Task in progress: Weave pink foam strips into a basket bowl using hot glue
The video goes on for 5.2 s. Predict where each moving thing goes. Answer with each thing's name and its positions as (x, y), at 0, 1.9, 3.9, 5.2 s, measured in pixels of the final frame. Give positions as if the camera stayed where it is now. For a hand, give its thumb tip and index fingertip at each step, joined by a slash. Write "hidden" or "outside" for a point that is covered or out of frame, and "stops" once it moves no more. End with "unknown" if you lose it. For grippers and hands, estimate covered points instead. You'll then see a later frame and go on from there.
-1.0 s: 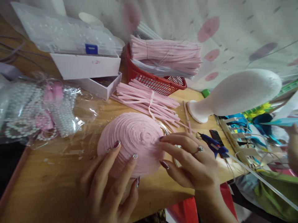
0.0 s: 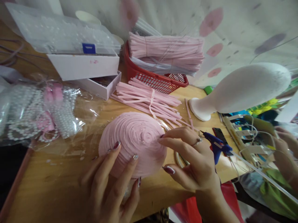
pink woven basket bowl: (133, 144) (135, 144) (143, 142) (146, 155)
right hand: (162, 165)/(159, 143) (160, 162)/(157, 143) (172, 164)/(185, 137) (151, 166)/(188, 140)

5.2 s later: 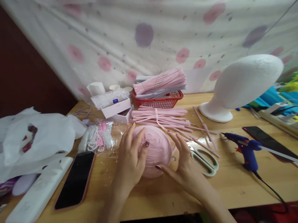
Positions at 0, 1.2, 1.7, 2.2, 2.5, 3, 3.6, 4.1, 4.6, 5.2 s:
left hand: (145, 144)/(145, 130) (142, 141)/(145, 131) (148, 143)/(146, 129) (141, 138)/(146, 121) (147, 141)/(142, 121) (149, 151)/(136, 124) (149, 150)/(139, 121) (151, 151)/(142, 121) (153, 152)/(145, 122) (151, 148)/(144, 118)
right hand: (160, 163)/(176, 135) (161, 162)/(169, 138) (161, 163)/(169, 139) (158, 167)/(166, 139) (158, 166)/(163, 139) (169, 150)/(161, 142) (164, 143)/(163, 141) (164, 151)/(163, 140) (166, 150)/(162, 144) (165, 147)/(162, 145)

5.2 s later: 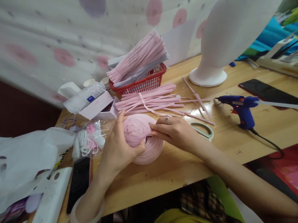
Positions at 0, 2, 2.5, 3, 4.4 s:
pink woven basket bowl: (142, 138) (119, 142) (121, 165) (121, 177) (128, 160)
left hand: (140, 138)/(123, 109) (103, 148)/(115, 135) (117, 169)/(122, 150) unknown
right hand: (150, 133)/(151, 131) (141, 166)/(152, 122) (130, 203)/(146, 157) (148, 187)/(164, 148) (136, 201)/(177, 135)

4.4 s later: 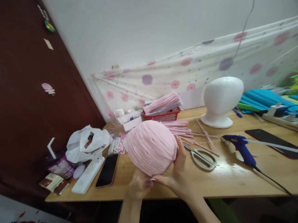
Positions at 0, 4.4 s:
left hand: (154, 161)/(162, 165) (141, 155)/(136, 146)
right hand: (151, 173)/(179, 138) (262, 143)/(259, 147)

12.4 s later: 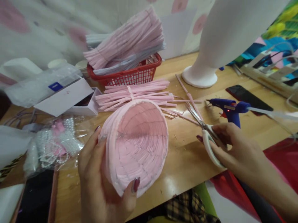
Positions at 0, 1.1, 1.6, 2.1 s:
scissors with pale green handles: (205, 128) (191, 131) stops
left hand: (130, 168)/(103, 133) (135, 172)/(118, 142) unknown
right hand: (201, 136)/(207, 133) (143, 143)/(140, 147) (181, 144)/(175, 148) unknown

